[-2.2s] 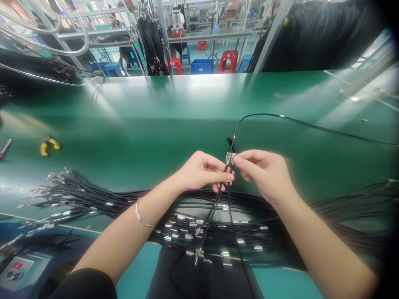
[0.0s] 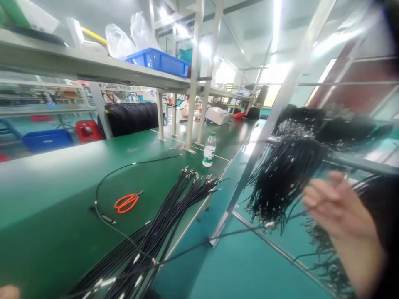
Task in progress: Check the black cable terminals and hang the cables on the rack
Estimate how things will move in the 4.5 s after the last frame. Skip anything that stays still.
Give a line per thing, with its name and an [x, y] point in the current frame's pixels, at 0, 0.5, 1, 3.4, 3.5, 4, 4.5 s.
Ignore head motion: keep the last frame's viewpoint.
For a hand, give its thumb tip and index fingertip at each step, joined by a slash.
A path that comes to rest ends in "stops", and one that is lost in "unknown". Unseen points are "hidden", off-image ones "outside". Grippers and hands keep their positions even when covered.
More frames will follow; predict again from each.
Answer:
black cable with metal terminals: [122, 167] [122, 167] [122, 167] outside outside [94, 288] [93, 295]

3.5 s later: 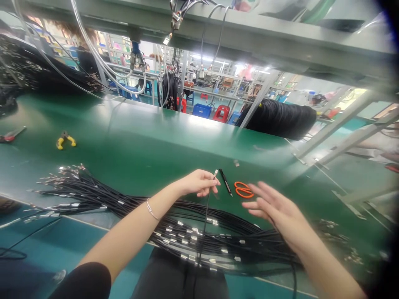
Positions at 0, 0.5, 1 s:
right hand: [259, 196]/[261, 180] [218, 197]/[218, 196] [214, 208]/[223, 205]

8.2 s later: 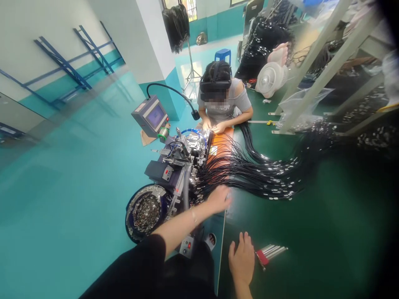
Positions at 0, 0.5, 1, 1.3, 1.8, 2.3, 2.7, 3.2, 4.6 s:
bundle of black cables: [259, 179] [267, 181] [271, 180] [278, 184] [287, 192] [297, 201] [295, 202] [301, 198] [312, 194]
right hand: [234, 243]/[241, 234] [233, 243]/[244, 233] [233, 242]/[243, 231] [234, 242]/[243, 232] [234, 242]/[242, 232] [234, 243]/[242, 233] [239, 242]/[244, 233] [284, 169]/[313, 174] [383, 166]/[369, 173]

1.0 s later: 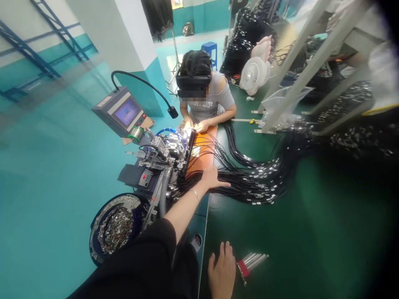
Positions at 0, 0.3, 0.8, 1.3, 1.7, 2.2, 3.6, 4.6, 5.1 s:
bundle of black cables: [252, 184] [259, 188] [268, 196] [277, 206] [275, 208] [281, 204] [293, 205] [280, 210] [279, 204]
left hand: [231, 187]/[218, 169] [224, 198]/[222, 182] [231, 203]/[228, 197] [243, 215]/[239, 210] [243, 215]/[240, 212] [239, 218]/[239, 212] [240, 218]/[240, 212] [241, 219]/[239, 211] [242, 185]/[247, 169]
right hand: [213, 256]/[224, 243] [214, 255]/[224, 243] [214, 255]/[223, 243] [215, 256]/[223, 244] [219, 256]/[225, 245] [266, 172]/[292, 176] [363, 174]/[348, 181] [238, 182]/[238, 182] [240, 182]/[238, 182]

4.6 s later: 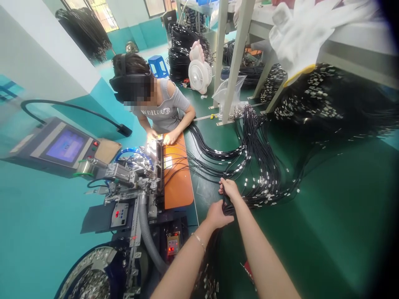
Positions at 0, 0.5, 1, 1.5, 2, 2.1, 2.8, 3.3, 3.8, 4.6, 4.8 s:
bundle of black cables: [259, 198] [256, 197] [256, 197] [256, 197] [256, 197] [256, 197] [256, 197] [256, 197] [256, 197] [256, 197] [257, 207]
left hand: [232, 219]/[227, 211] [222, 182]/[221, 165] [219, 174]/[217, 172] [216, 168]/[214, 169] [216, 169]/[213, 168] [217, 169]/[214, 169] [216, 168]/[214, 169] [216, 169]/[213, 168] [217, 168]/[214, 168] [219, 188]/[212, 174] [218, 232]/[201, 210]
right hand: [218, 180]/[218, 181] [219, 179]/[218, 180] [225, 173]/[222, 176] [225, 171]/[225, 179] unknown

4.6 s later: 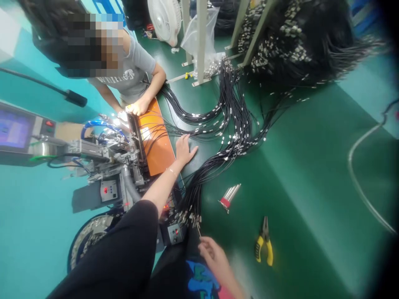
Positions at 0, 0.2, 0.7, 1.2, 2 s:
bundle of black cables: [232, 151] [229, 157] [229, 161] [232, 158] [248, 184]
left hand: [198, 148]/[190, 137] [199, 183]/[183, 170] [192, 195]/[189, 192] [198, 202]/[193, 197] [231, 267]/[223, 264]
right hand: [201, 243]/[199, 239] [216, 255]/[215, 249] [222, 272]/[221, 259] [223, 272]/[222, 260] [267, 195]/[232, 186]

